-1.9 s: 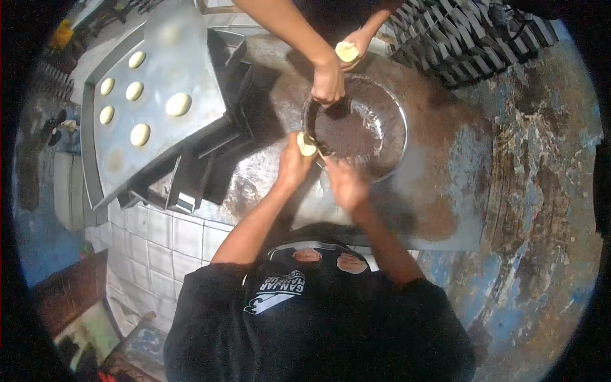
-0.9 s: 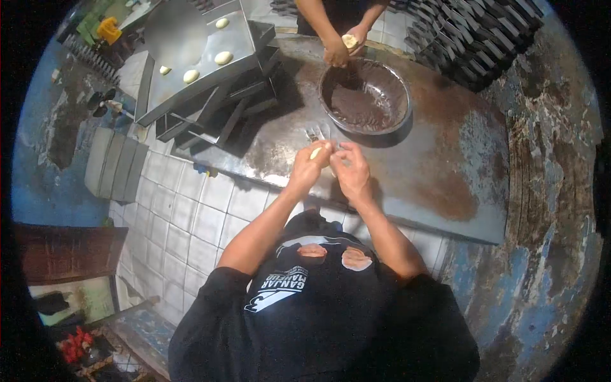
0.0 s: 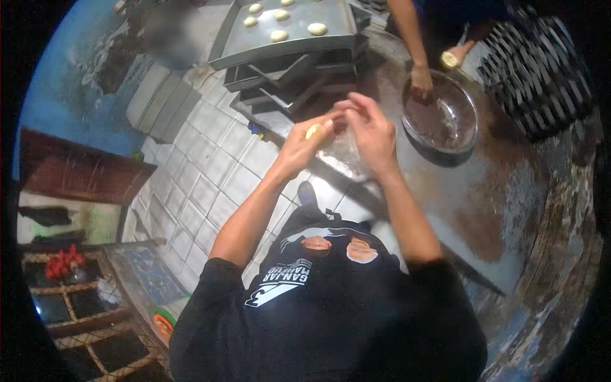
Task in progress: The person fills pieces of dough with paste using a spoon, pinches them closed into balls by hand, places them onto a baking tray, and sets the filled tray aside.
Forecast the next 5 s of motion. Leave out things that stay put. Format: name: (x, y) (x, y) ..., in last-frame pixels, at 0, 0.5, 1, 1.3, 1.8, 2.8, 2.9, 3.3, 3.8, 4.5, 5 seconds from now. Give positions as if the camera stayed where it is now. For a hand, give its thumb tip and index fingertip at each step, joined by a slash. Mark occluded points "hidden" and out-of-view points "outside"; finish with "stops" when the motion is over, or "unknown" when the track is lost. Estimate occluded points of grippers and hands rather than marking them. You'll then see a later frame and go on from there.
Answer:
metal spoon: hidden hidden hidden hidden hidden hidden hidden hidden (375, 155) (390, 139) (423, 107)
metal baking tray: (284, 24) (284, 24) (284, 24) (284, 24) (282, 23) (281, 12) (284, 19) (285, 24) stops
pale dough piece: (313, 132) (267, 75) (253, 52) (246, 42) stops
pale dough piece: hidden hidden hidden hidden hidden (291, 47) (289, 55) (305, 99) (368, 168) (359, 160) (373, 95)
left hand: (332, 123)/(341, 112) (223, 47)/(248, 42) (183, 121)/(179, 115) (179, 116)/(177, 110) (236, 57)/(231, 43) (234, 18)/(226, 22) (241, 35)/(234, 37) (301, 87)/(311, 89) (366, 145)/(370, 162) (366, 170)/(369, 157) (383, 104)/(383, 93)
right hand: (340, 116)/(349, 98) (232, 50)/(231, 61) (233, 49)/(233, 41) (223, 32)/(230, 33) (210, 84)/(213, 91) (292, 48)/(297, 45) (291, 56)/(300, 54) (299, 98)/(312, 86) (361, 180)/(365, 170) (384, 155)/(386, 152) (424, 114)/(422, 116)

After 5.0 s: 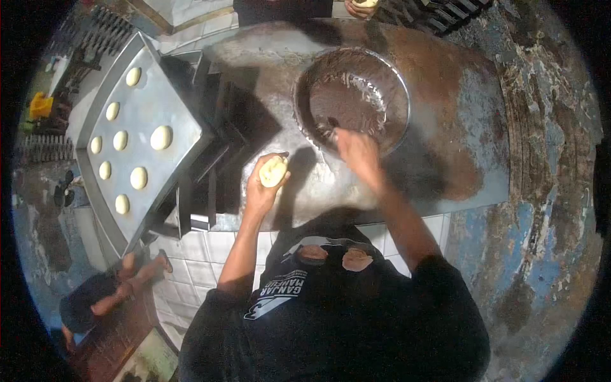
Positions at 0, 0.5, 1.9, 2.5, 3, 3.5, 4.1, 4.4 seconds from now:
metal spoon: (334, 128) (319, 125) hidden hidden hidden hidden hidden hidden
pale dough piece: (273, 171) (272, 144) (344, 232) (327, 264) (323, 284) hidden hidden hidden
left hand: (289, 174)/(280, 158) (287, 145)/(276, 129) (365, 234)/(347, 222) (348, 271)/(339, 250) (342, 287)/(323, 262) (297, 286)/(313, 248) (243, 256)/(269, 231) (265, 255)/(294, 229)
right hand: (339, 138)/(338, 137) (333, 130)/(328, 135) (363, 248)/(357, 237) (350, 260)/(346, 244) (340, 293)/(325, 287) (294, 321)/(303, 311) (239, 287)/(250, 282) (273, 275)/(274, 262)

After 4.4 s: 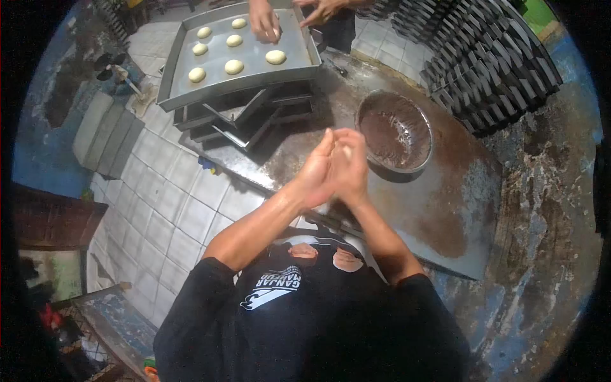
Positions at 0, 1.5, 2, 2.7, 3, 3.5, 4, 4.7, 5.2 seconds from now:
metal spoon: hidden hidden hidden hidden (362, 175) (362, 175) (348, 161) (367, 142) (359, 137)
pale dough piece: hidden (214, 71) (194, 82) (159, 105) (269, 162) (327, 202) (339, 146) (344, 109) (356, 124)
left hand: (334, 135)/(357, 137) (161, 113)/(158, 103) (144, 134)/(143, 125) (156, 111)/(160, 104) (262, 142)/(266, 149) (323, 204)/(325, 196) (341, 163)/(343, 147) (348, 124)/(348, 114) (351, 127)/(348, 119)
right hand: (334, 147)/(339, 141) (215, 88)/(221, 79) (207, 93)/(209, 76) (165, 112)/(166, 103) (267, 163)/(271, 151) (333, 203)/(335, 197) (350, 171)/(351, 170) (373, 144)/(369, 151) (364, 155)/(364, 146)

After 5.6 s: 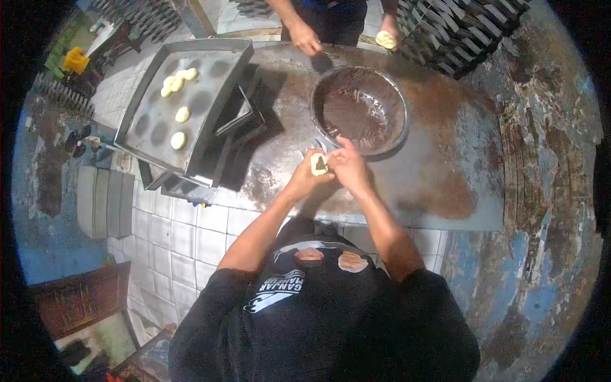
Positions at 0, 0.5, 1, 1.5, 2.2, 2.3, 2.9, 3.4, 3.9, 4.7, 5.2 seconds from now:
metal spoon: (317, 145) (317, 152) (317, 152) (317, 152) (317, 152) (317, 152) (317, 152) (317, 152) (317, 152) (317, 151) (332, 122)
pale dough piece: (319, 164) (324, 188) (295, 213) (223, 208) (134, 156) (152, 129) (155, 131) stops
pale dough piece: (182, 115) (182, 115) (182, 115) (182, 115) (182, 115) (182, 115) (182, 115) (172, 124) (266, 190) (281, 150) (293, 116)
left hand: (332, 175)/(326, 157) (338, 185)/(343, 179) (317, 226)/(312, 193) (224, 206)/(219, 176) (115, 171)/(122, 155) (110, 177)/(113, 164) (121, 201)/(118, 191) (132, 177)/(134, 166) (249, 179)/(261, 191) (295, 160)/(290, 141) (304, 119)/(297, 101)
right hand: (333, 157)/(338, 138) (342, 191)/(355, 172) (321, 212)/(329, 170) (232, 207)/(217, 183) (132, 147)/(139, 146) (144, 135)/(149, 125) (145, 140)/(144, 122) (161, 128)/(166, 117) (263, 198)/(267, 186) (318, 170)/(323, 168) (338, 125)/(338, 127)

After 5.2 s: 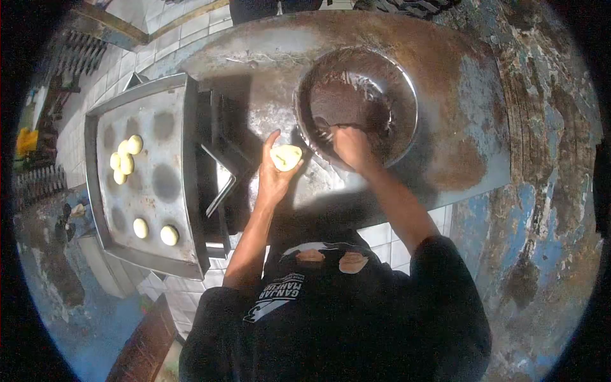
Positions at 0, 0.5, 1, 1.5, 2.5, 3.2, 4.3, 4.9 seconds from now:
metal spoon: (329, 133) (316, 142) (333, 192) hidden hidden (322, 188) stops
pale dough piece: (285, 158) (297, 143) (306, 195) (347, 252) (255, 317) (114, 222) stops
pale dough piece: (135, 144) (135, 144) (135, 144) (135, 144) (135, 144) (135, 144) (158, 247) (316, 238)
left hand: (303, 162)/(284, 137) (308, 146)/(291, 133) (321, 204)/(309, 190) (366, 251)/(363, 245) (256, 330)/(246, 298) (151, 306)/(143, 298) (137, 313)/(132, 301) (297, 281)/(318, 272)
right hand: (338, 135)/(337, 135) (326, 166)/(320, 155) (340, 215)/(344, 194) (371, 259)/(372, 247) (270, 341)/(262, 324) (114, 229)/(107, 218) (144, 319)/(133, 314) (342, 291)/(341, 276)

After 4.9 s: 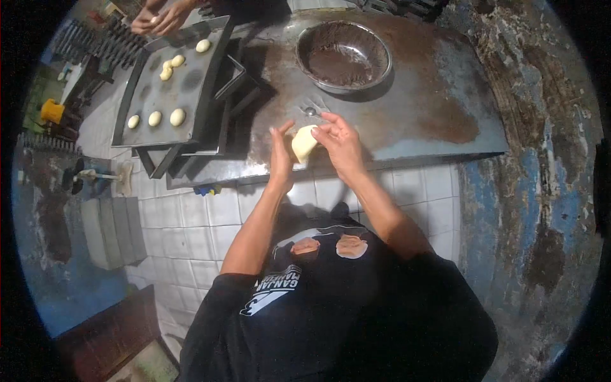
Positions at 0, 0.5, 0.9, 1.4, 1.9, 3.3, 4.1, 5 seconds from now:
metal spoon: (314, 113) (317, 111) (320, 96) (322, 77) (309, 80) hidden hidden hidden
pale dough piece: (304, 142) (289, 126) (281, 91) (281, 77) (308, 79) (281, 131) (185, 77) (184, 82)
left hand: (275, 128)/(297, 134) (305, 125)/(295, 106) (294, 86)/(288, 75) (290, 72)/(281, 60) (305, 75)/(295, 66) (306, 120)/(308, 119) (123, 145)/(114, 135) (120, 156)/(117, 145)
right hand: (316, 129)/(316, 118) (328, 116)/(330, 111) (326, 83)/(326, 84) (331, 81)/(331, 85) (316, 89)/(317, 83) (320, 117)/(321, 98) (176, 84)/(184, 73) (166, 66)/(172, 63)

